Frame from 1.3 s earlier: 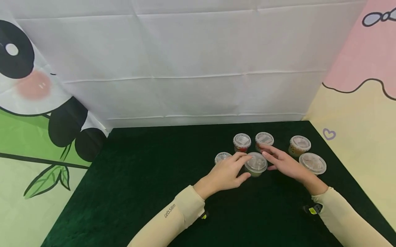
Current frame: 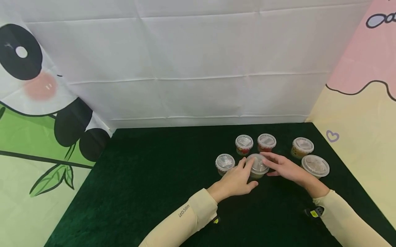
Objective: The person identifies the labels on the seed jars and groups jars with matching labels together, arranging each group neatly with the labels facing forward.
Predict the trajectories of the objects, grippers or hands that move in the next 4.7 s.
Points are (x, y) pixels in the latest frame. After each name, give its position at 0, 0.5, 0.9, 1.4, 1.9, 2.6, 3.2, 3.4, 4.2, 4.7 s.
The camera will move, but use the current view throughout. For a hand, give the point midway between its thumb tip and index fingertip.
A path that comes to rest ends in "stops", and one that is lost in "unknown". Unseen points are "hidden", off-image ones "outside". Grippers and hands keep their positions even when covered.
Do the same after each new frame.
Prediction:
seed jar with yellow label: (258, 166) (258, 166) (258, 166) (257, 166) (256, 156) (232, 141) (216, 141) (214, 140) stops
left hand: (250, 170) (249, 171) (249, 170) (248, 166) (246, 155) (223, 138) (206, 136) (203, 133) stops
right hand: (256, 156) (255, 157) (256, 158) (256, 158) (255, 149) (234, 132) (216, 136) (214, 137) stops

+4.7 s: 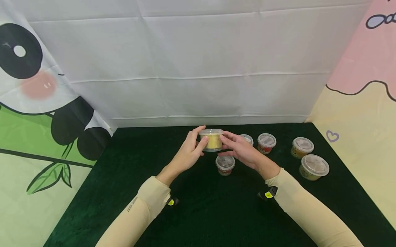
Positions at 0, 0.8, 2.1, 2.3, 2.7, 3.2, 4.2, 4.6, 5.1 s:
seed jar with yellow label: (212, 140) (210, 141) (211, 140) (211, 140) (208, 141) (205, 144) (196, 143) (185, 143) (176, 140)
left hand: (201, 132) (201, 134) (198, 131) (198, 131) (195, 133) (193, 137) (185, 137) (174, 137) (166, 138)
right hand: (214, 134) (211, 133) (212, 132) (211, 133) (210, 134) (208, 136) (200, 136) (188, 135) (179, 137)

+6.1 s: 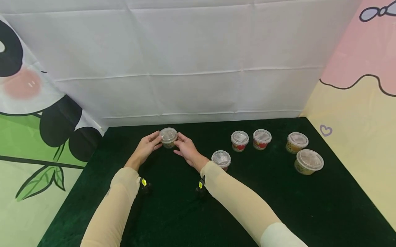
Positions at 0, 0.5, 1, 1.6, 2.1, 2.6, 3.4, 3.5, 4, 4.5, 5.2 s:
seed jar with red label: (221, 160) (221, 160) (221, 160) (221, 160) (221, 160) (221, 160) (225, 162) (225, 163) (224, 162) (221, 155) (215, 149)
left hand: (156, 134) (156, 134) (155, 135) (156, 130) (190, 146) (208, 165) unknown
right hand: (171, 136) (171, 137) (171, 139) (177, 135) (209, 138) (223, 154) (222, 158) (222, 158) (221, 156) (221, 151) (218, 147)

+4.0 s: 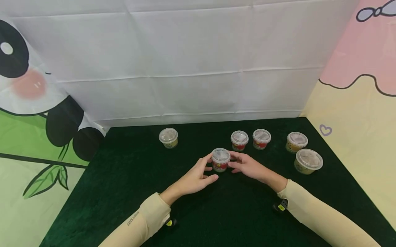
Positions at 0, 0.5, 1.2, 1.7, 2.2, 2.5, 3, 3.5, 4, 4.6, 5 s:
seed jar with red label: (220, 160) (217, 154) (211, 146) stops
left hand: (210, 162) (207, 155) (201, 141) stops
right hand: (221, 156) (221, 151) (217, 146) (216, 141) stops

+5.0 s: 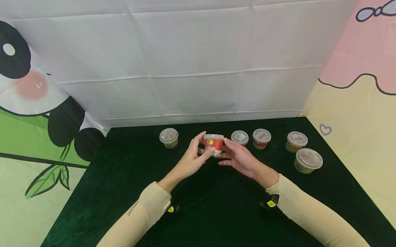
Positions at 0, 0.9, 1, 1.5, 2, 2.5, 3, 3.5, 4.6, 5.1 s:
seed jar with red label: (213, 145) (214, 145) (214, 145) (213, 146) (210, 144) (208, 146) (207, 146) (205, 147) (178, 159) (166, 163)
left hand: (203, 140) (203, 139) (203, 139) (201, 138) (198, 136) (196, 138) (194, 138) (193, 139) (167, 155) (156, 162)
right hand: (216, 139) (215, 138) (215, 138) (213, 138) (211, 136) (209, 136) (209, 137) (206, 137) (179, 151) (166, 157)

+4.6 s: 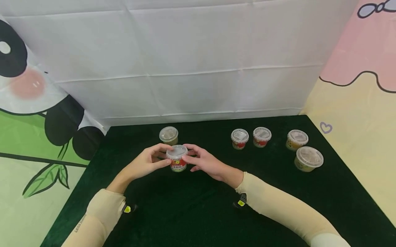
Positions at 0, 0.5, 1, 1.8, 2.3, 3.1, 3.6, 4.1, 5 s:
seed jar with red label: (177, 158) (166, 163) (161, 166) stops
left hand: (166, 154) (155, 162) (151, 165) (149, 160) (151, 160) (153, 160) (157, 158) (198, 152) (230, 136)
right hand: (179, 150) (165, 156) (161, 158) (160, 160) (161, 160) (161, 160) (168, 159) (215, 137) (238, 133)

